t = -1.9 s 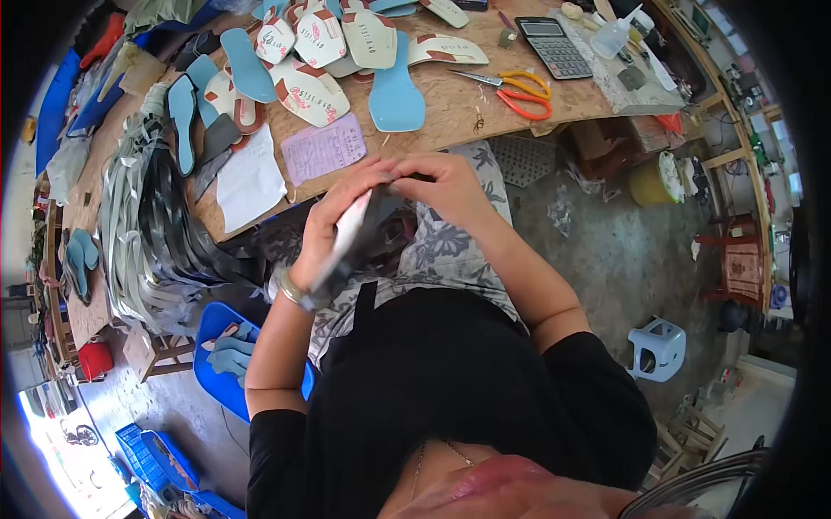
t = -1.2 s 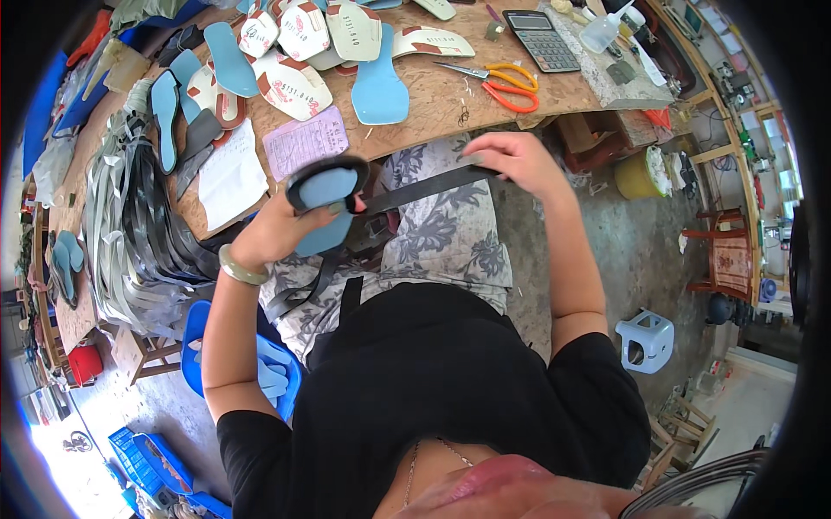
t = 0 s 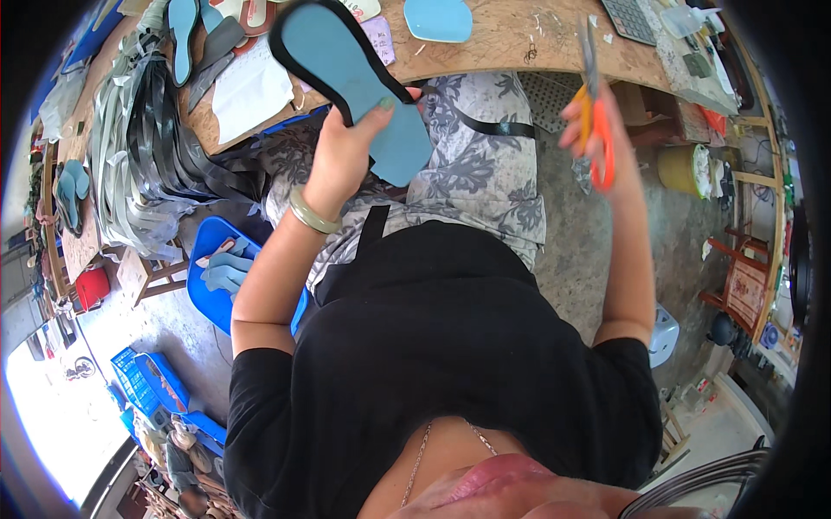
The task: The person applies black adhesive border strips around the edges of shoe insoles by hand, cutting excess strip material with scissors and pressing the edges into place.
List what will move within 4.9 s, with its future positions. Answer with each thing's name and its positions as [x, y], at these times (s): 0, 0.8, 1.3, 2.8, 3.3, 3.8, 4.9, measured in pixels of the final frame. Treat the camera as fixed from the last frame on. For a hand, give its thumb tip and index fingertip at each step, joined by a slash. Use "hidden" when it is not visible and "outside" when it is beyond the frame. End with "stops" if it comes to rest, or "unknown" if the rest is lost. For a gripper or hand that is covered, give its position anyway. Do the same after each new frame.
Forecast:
blue and white insole with black edging: [356, 88] [448, 190] [376, 172] [374, 88] [395, 92] [384, 115] [443, 92]
orange-handled scissors: [593, 110] [481, 177] [481, 169] [588, 27] stops
short black border strip: [483, 126] [493, 119] [506, 121] [506, 121] [506, 121] [506, 121] hidden
left hand: [395, 104]/[406, 90] [430, 158]/[444, 132] [408, 135]/[418, 109] [413, 107]/[416, 106] [428, 110]/[444, 95] [289, 50]/[402, 45] [400, 83]/[479, 114]
right hand: [584, 130]/[586, 79] [471, 218]/[478, 148] [470, 207]/[474, 153] [434, 109]/[431, 129] [436, 107]/[423, 128] [418, 141]/[413, 163] [450, 92]/[418, 82]

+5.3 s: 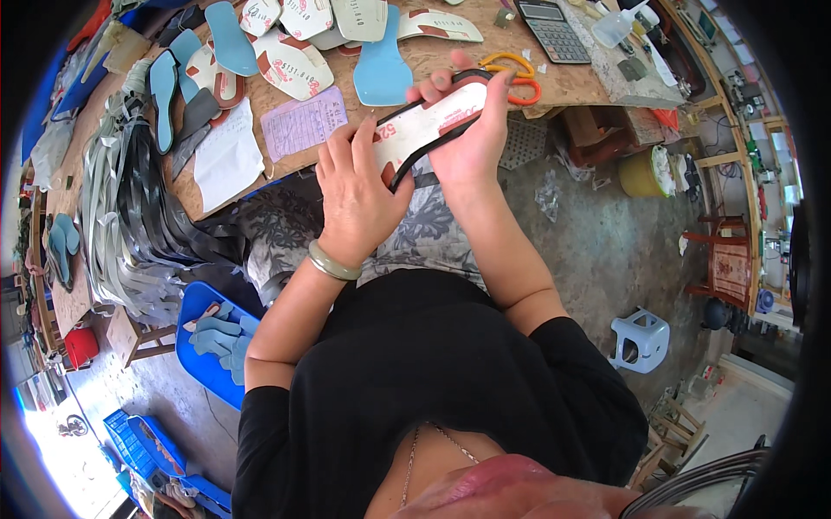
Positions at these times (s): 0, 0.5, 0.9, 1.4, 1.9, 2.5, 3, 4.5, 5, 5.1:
blue and white insole with black edging: [426, 127] [436, 130] [434, 132] [455, 163] [384, 131] [161, 98] stops
short black border strip: hidden hidden hidden hidden hidden [426, 180] [436, 140] [527, 216] stops
long black border strip: hidden hidden hidden hidden hidden [288, 265] hidden [320, 249] [315, 261] [313, 264]
left hand: [400, 174]/[370, 121] [414, 187]/[365, 122] [418, 194]/[365, 132] [390, 198]/[357, 131] [344, 199]/[329, 132] [227, 107]/[210, 101] [420, 108]/[438, 100] [311, 276]/[305, 265] [298, 281]/[300, 271] [296, 278]/[297, 267]
right hand: [518, 75]/[454, 48] [514, 75]/[459, 49] [476, 86]/[433, 68] [435, 180]/[415, 147] [402, 174]/[382, 150] [444, 182]/[443, 165] [447, 178]/[444, 176] [394, 242]/[382, 237] [340, 306]/[336, 306] [339, 301]/[336, 300]

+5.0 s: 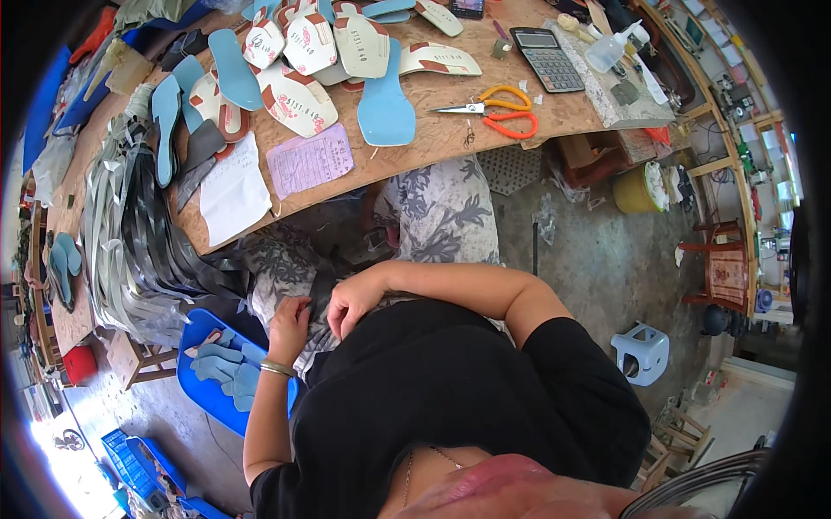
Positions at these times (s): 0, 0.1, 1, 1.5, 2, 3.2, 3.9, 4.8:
long black border strip: [319, 292] [318, 295] [297, 274] [361, 269] [375, 293] [351, 289] [327, 247] [321, 309]
left hand: [303, 311]/[305, 301] [300, 308]/[302, 298] [299, 303]/[284, 284] [284, 317]/[277, 308] [249, 371]/[246, 369] [335, 282]/[344, 290] [299, 232]/[296, 216] [218, 355]/[212, 345]
right hand: [346, 336]/[342, 336] [345, 332]/[342, 331] [312, 256]/[302, 258] [599, 135]/[577, 128] [609, 195]/[605, 201] [346, 287]/[347, 284] [356, 250]/[339, 233] [415, 251]/[409, 249]

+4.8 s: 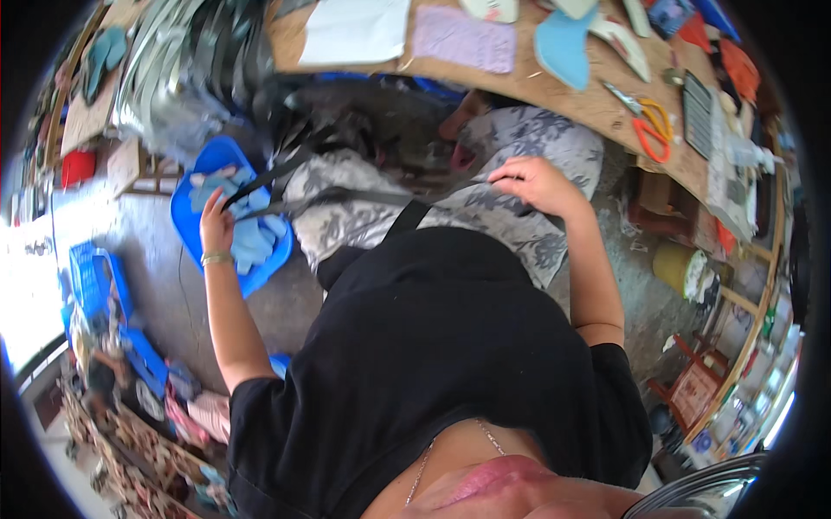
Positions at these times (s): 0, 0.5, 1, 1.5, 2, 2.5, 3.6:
long black border strip: [364, 196] [438, 272] [706, 300] [698, 272] [593, 180] [614, 179] [258, 330]
left hand: [223, 200]/[221, 188] [105, 287]/[105, 281] [145, 216]/[143, 205] [416, 136]/[419, 120] [555, 170]/[556, 166] [465, 26]/[471, 41] [41, 261]/[40, 250]
right hand: [499, 188]/[492, 183] [744, 243]/[739, 235] [768, 345]/[783, 316] [734, 284]/[734, 250] [584, 190]/[595, 186] [709, 240]/[709, 233] [746, 329]/[747, 326]

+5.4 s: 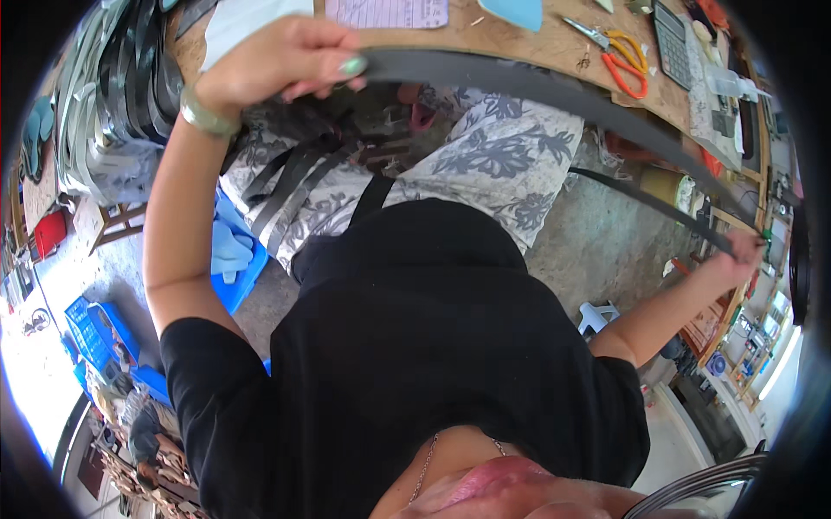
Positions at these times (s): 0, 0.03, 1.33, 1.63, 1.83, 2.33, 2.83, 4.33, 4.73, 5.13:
orange-handled scissors: [614, 53] [614, 53] [614, 53] [614, 53] [602, 54] [624, 70] [539, 156] [620, 67] [627, 52] [627, 52]
long black border strip: [558, 91] [547, 105] [487, 66] [483, 52] [473, 49] [443, 65] [447, 70] [380, 103] [424, 98] [412, 100]
left hand: [367, 57]/[361, 73] [346, 64]/[336, 78] [474, 77]/[479, 64] [467, 67]/[472, 70] [456, 69]/[457, 71] [440, 89]/[450, 89] [432, 88]/[445, 96] [394, 113]/[395, 109] [431, 119]/[425, 66] [375, 101]/[389, 89]
right hand: [771, 252]/[766, 249] [753, 251]/[748, 249] [512, 44]/[495, 36] [618, 43]/[617, 28] [614, 65]/[612, 39] [635, 94]/[637, 53] [550, 203]/[514, 128] [610, 82]/[608, 51] [452, 112]/[442, 100] [446, 82]/[439, 77]

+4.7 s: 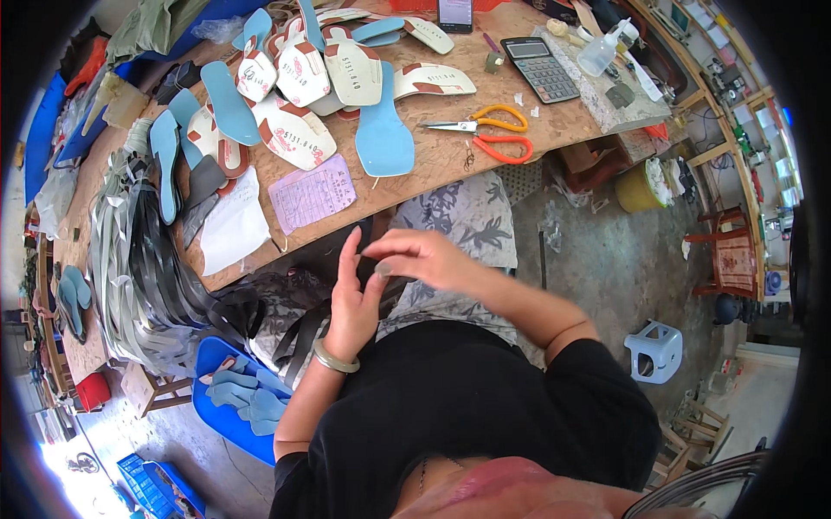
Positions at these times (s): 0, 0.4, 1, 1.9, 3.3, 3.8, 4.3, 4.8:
long black border strip: [364, 259] [359, 262] [354, 279] [363, 299] [355, 299] stops
left hand: [377, 271]/[355, 234] [333, 274]/[339, 261] [330, 272]/[342, 287] outside/[243, 485] outside/[252, 492] outside/[253, 494] [267, 518]/[247, 488] [268, 506]/[264, 475]
right hand: [384, 263]/[376, 255] [378, 236]/[372, 234] [369, 271]/[364, 266] [368, 285]/[364, 281] [364, 291]/[360, 287] [366, 292]/[360, 288] unknown

